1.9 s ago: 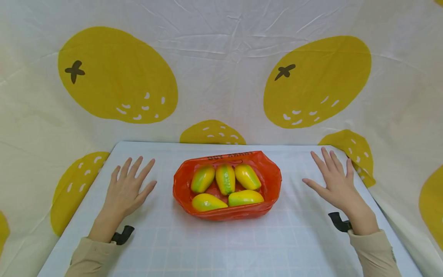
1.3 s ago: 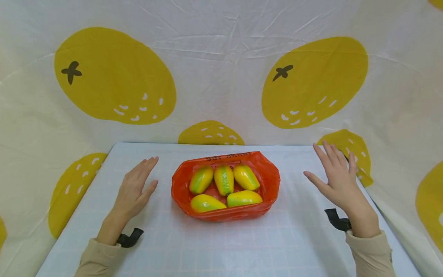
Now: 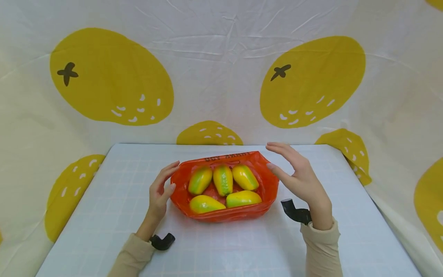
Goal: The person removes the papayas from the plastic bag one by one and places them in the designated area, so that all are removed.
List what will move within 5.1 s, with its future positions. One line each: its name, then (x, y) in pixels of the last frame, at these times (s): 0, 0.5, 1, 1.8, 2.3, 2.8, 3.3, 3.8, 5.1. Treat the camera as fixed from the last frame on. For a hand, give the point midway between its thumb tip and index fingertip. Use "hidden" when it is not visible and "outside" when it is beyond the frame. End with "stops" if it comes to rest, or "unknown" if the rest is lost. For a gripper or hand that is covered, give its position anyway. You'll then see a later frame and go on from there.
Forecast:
yellow-green papaya: (244, 200) (244, 200) (244, 200) (242, 201) (242, 197) (244, 183) (246, 173) (255, 164) (292, 154)
left hand: (175, 177) (183, 182) stops
right hand: (268, 159) (246, 173) (239, 191) (239, 202) (238, 199) (241, 185) (245, 173) (259, 160) (296, 148)

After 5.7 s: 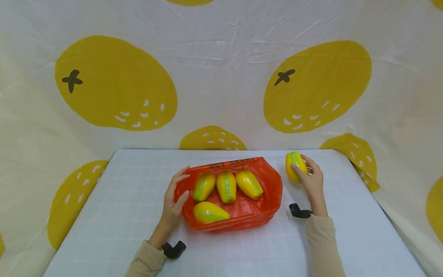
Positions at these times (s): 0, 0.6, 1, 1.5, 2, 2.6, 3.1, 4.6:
right hand: (300, 160) (297, 164) (297, 164) (298, 168) (296, 169) (296, 170) (298, 169) (303, 160)

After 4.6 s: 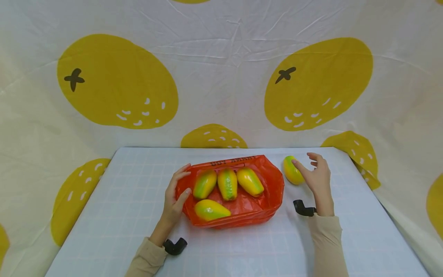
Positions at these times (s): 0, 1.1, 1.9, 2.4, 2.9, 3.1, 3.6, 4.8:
right hand: (304, 158) (297, 141) (261, 142) (238, 156) (218, 177) (211, 187) (203, 203) (199, 219)

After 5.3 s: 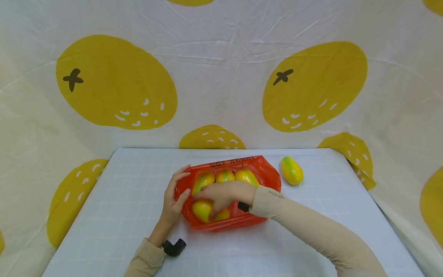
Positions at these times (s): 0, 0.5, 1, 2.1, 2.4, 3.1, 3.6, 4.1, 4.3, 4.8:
yellow-green papaya: (210, 210) (210, 200) (211, 190) (232, 174) (248, 168) (293, 155) (319, 153) (325, 159) (325, 162) (323, 167)
right hand: (198, 213) (198, 199) (202, 186) (234, 167) (253, 160) (305, 148) (333, 148) (336, 154) (335, 156) (330, 160)

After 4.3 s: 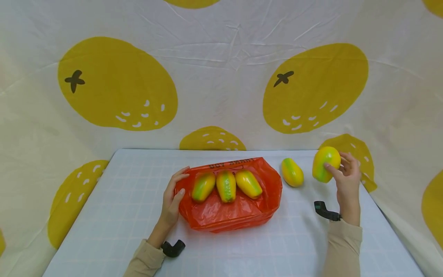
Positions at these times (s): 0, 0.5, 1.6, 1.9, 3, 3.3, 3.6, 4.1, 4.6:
yellow-green papaya: (326, 164) (323, 169) (317, 174) stops
right hand: (336, 157) (331, 162) (324, 168) (323, 167) (320, 169) (321, 168) (320, 169) (321, 168) (329, 165)

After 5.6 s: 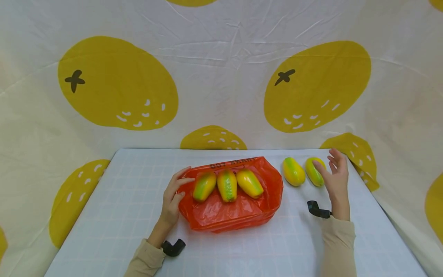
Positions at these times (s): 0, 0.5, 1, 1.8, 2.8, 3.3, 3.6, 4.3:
right hand: (327, 155) (319, 151) (305, 150) (274, 158) (238, 173) (234, 179) (236, 181) (243, 186)

